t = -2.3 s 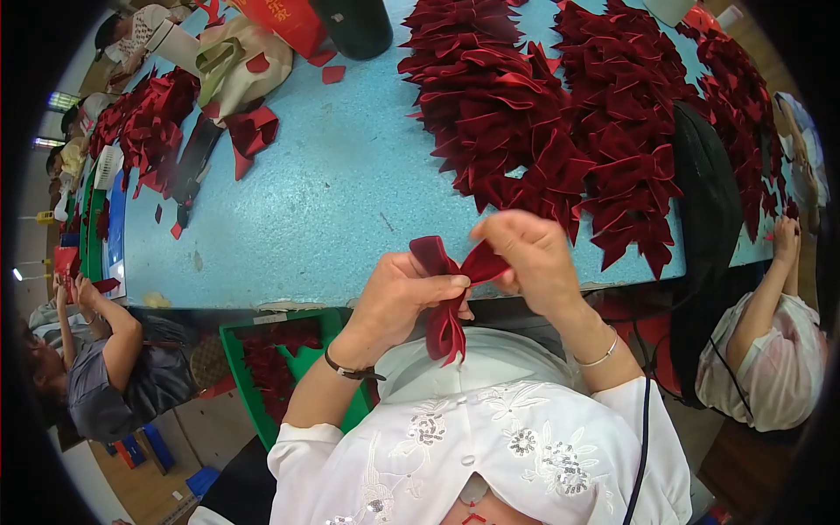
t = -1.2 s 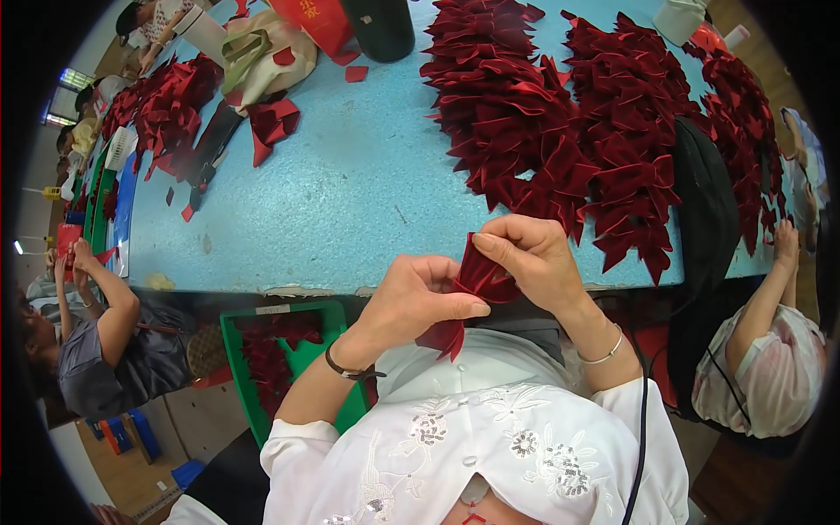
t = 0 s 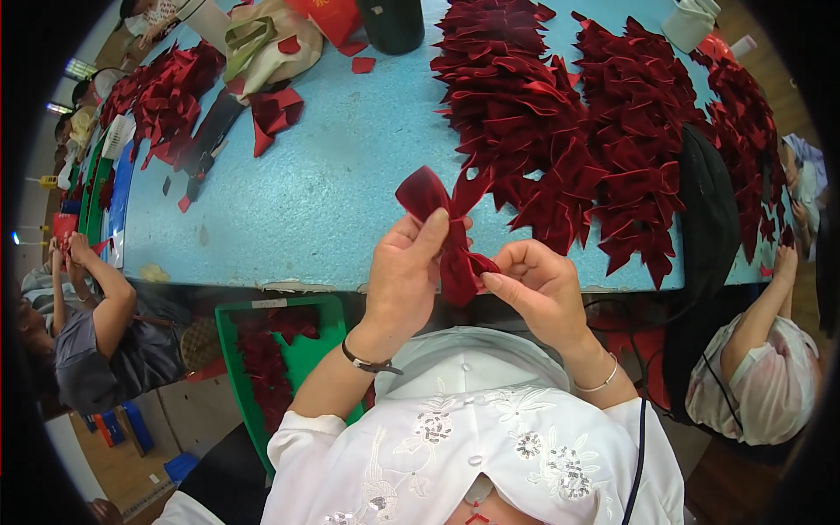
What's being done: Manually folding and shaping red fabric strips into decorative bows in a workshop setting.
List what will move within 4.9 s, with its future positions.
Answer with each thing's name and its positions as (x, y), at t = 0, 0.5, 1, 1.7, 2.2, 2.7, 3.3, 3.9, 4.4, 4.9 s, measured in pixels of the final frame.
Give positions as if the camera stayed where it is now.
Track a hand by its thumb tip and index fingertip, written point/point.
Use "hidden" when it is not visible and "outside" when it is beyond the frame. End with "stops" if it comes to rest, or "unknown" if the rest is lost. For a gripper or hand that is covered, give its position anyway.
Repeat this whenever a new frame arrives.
red velvet ribbon bow: (453, 234) (473, 251) (483, 239) (505, 219) (497, 215) (485, 260) (499, 250) (506, 259) (476, 243) (468, 249)
left hand: (446, 217)/(448, 210) (486, 261)/(478, 242) (486, 239)/(484, 224) (507, 221)/(505, 210) (437, 228)/(422, 202) (472, 278)/(480, 229) (477, 268)/(487, 246) (499, 274)/(492, 268) (476, 247)/(482, 232) (469, 246)/(480, 232)
right hand: (490, 274)/(493, 266) (530, 239)/(525, 237) (522, 268)/(527, 251) (531, 226)/(535, 215) (526, 209)/(520, 206) (495, 236)/(490, 227) (490, 218)/(486, 223) (508, 201)/(504, 203) (509, 245)/(511, 220) (501, 254)/(497, 231)

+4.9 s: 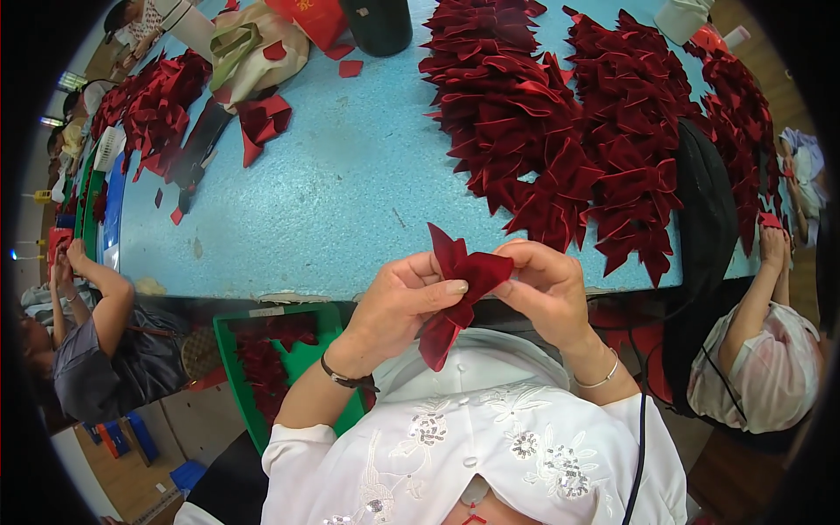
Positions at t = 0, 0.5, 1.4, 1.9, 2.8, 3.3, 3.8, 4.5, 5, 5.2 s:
red velvet ribbon bow: (459, 285) (474, 280) (482, 258) (475, 260) (501, 260) (505, 262) (518, 271) (523, 297) (512, 310) (502, 302)
left hand: (460, 284)/(471, 266) (478, 284)/(485, 261) (484, 266)/(479, 242) (464, 252)/(480, 240) (483, 253)/(505, 234) (494, 248)/(507, 235) (506, 259)/(521, 243) (517, 296)/(535, 279) (504, 306)/(521, 287) (505, 296)/(516, 266)
right hand: (494, 288)/(489, 264) (497, 269)/(505, 242) (512, 254)/(517, 231) (505, 263)/(504, 235) (542, 233)/(529, 221) (531, 248)/(526, 238) (552, 249)/(541, 245) (552, 253)/(524, 242) (542, 267)/(518, 256) (537, 271)/(517, 257)

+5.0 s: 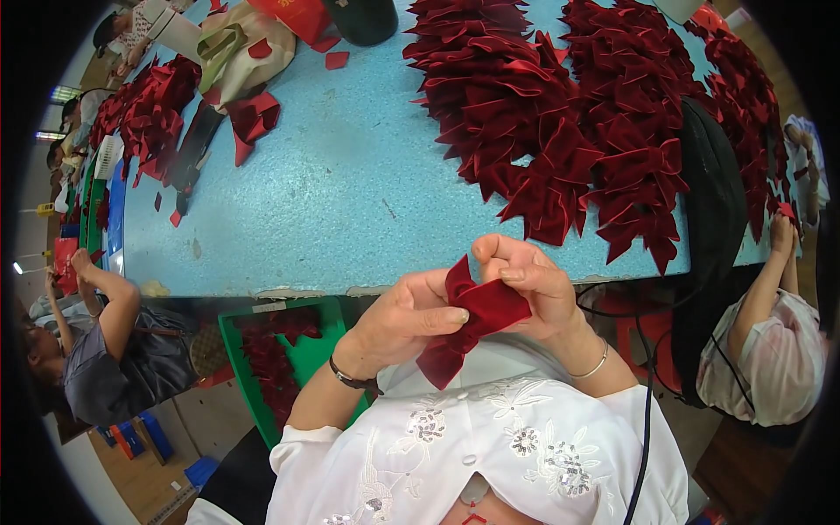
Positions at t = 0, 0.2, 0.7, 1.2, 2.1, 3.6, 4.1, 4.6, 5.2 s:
red velvet ribbon bow: (470, 316) (459, 307) (465, 319) (453, 300) (440, 290) (462, 299) (463, 299) (446, 276) (463, 271)
left hand: (459, 313)/(483, 290) (458, 302)/(477, 265) (460, 317)/(468, 273) (458, 313)/(457, 256) (455, 279)/(465, 270) (456, 287)/(475, 274) (458, 294)/(468, 278) (449, 261)/(460, 261) (454, 266)/(458, 263)
right hand: (505, 267)/(480, 254) (499, 271)/(480, 254) (507, 281)/(494, 253) (503, 265)/(506, 215) (500, 282)/(501, 257) (496, 288)/(508, 262) (486, 290)/(490, 269) (486, 272)/(488, 250) (508, 266)/(507, 255)

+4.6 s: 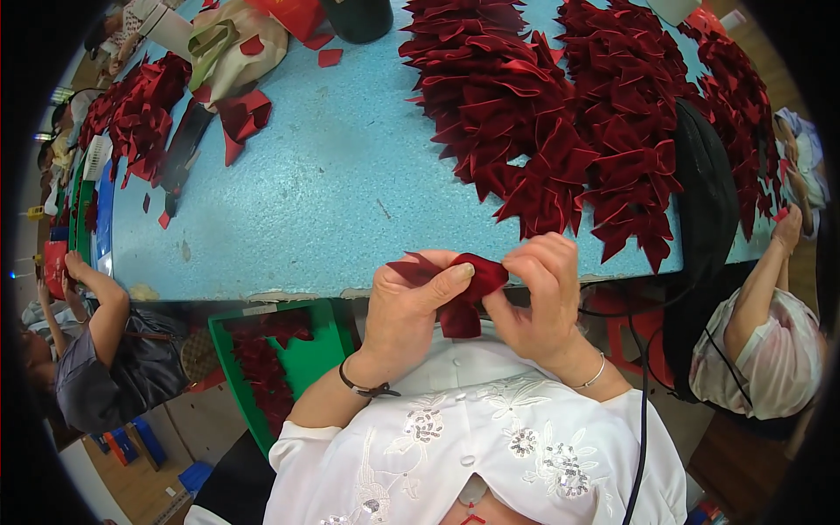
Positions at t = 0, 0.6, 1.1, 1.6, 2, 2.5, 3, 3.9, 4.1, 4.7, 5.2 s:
red velvet ribbon bow: (462, 283) (480, 278) (484, 310) (476, 314) (470, 328) (474, 329) (487, 323) (475, 333) (487, 332) (510, 329) (512, 291)
left hand: (466, 268)/(475, 268) (470, 273)/(474, 269) (491, 308)/(495, 290) (491, 321)/(480, 270) (483, 339)/(478, 277) (489, 339)/(483, 268) (497, 335)/(504, 266) (486, 341)/(486, 328) (498, 335)/(497, 324) (513, 349)/(510, 327) (506, 297)/(514, 281)
right hand: (501, 279)/(508, 257) (523, 272)/(528, 262) (545, 292)/(534, 259) (517, 297)/(496, 268) (511, 325)/(491, 306) (512, 331)/(495, 317) (518, 302)/(504, 291) (526, 325)/(525, 256) (550, 313)/(552, 250) (540, 331)/(545, 316) (554, 292)/(560, 282)

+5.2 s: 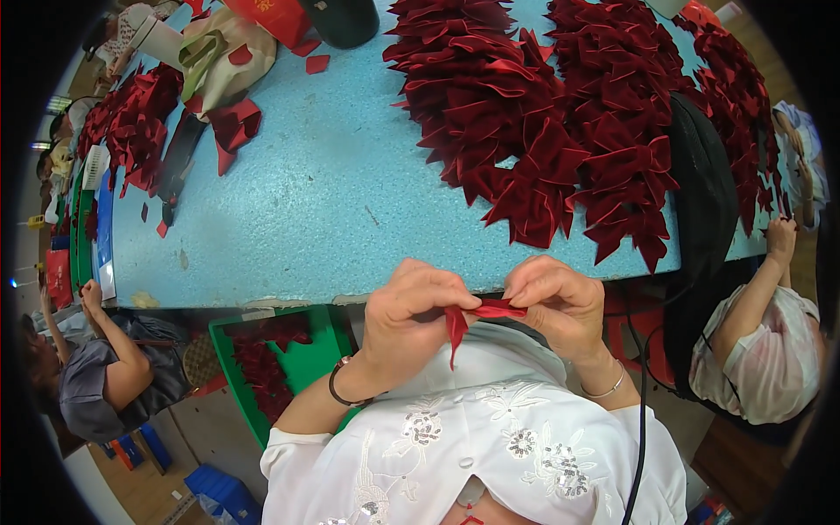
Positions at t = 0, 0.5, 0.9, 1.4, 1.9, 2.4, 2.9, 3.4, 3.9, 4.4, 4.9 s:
red velvet ribbon bow: (470, 312) (486, 267) (483, 254) (464, 258) (468, 268) (445, 300) (704, 470) hidden hidden (645, 376) (675, 311)
left hand: (466, 317)/(471, 303) (472, 274)/(484, 260) (460, 262)/(481, 243) (456, 265)/(463, 244) (476, 280)/(475, 253) (460, 306)/(463, 294) (709, 456)/(709, 433) unknown
right hand: (514, 313)/(519, 304) (528, 280)/(534, 254) (516, 246)/(519, 236) (493, 262)/(496, 245) (504, 269)/(508, 252) (506, 274)/(504, 273) (749, 416)/(742, 408) unknown

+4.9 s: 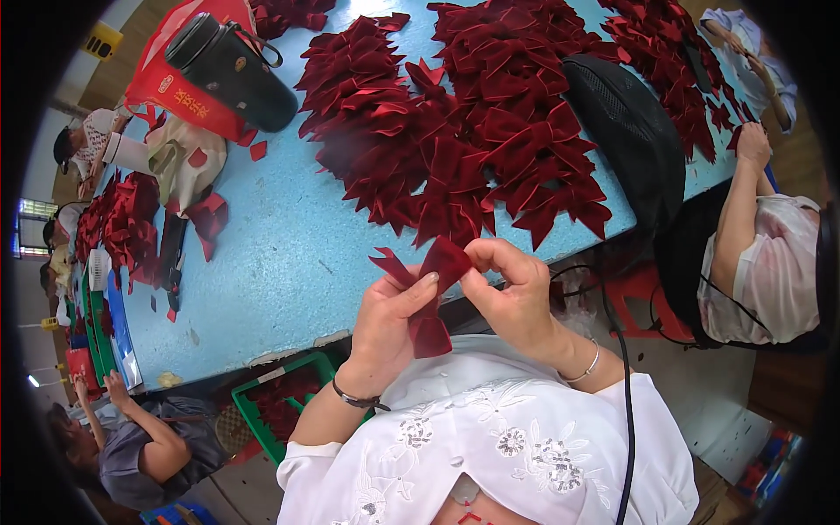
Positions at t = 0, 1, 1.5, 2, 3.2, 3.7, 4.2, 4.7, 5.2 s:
red velvet ribbon bow: (428, 286) (396, 297) (364, 306) (354, 336) (256, 379) (262, 359) (284, 368) (290, 363) (285, 368)
left hand: (430, 275)/(438, 267) (397, 286)/(402, 276) (370, 305)/(377, 297) (361, 334)/(365, 324) (252, 384)/(254, 361) (254, 360)/(265, 349) (276, 372)/(283, 363) (282, 364)/(285, 353) (275, 370)/(282, 362)
right hand: (466, 270)/(466, 254) (437, 291)/(429, 269) (447, 286)/(436, 260) (375, 318)/(375, 311) (263, 360)/(269, 362) (268, 353)/(274, 348) (269, 360)/(271, 349) (278, 341)/(280, 339) (275, 344)/(276, 345)

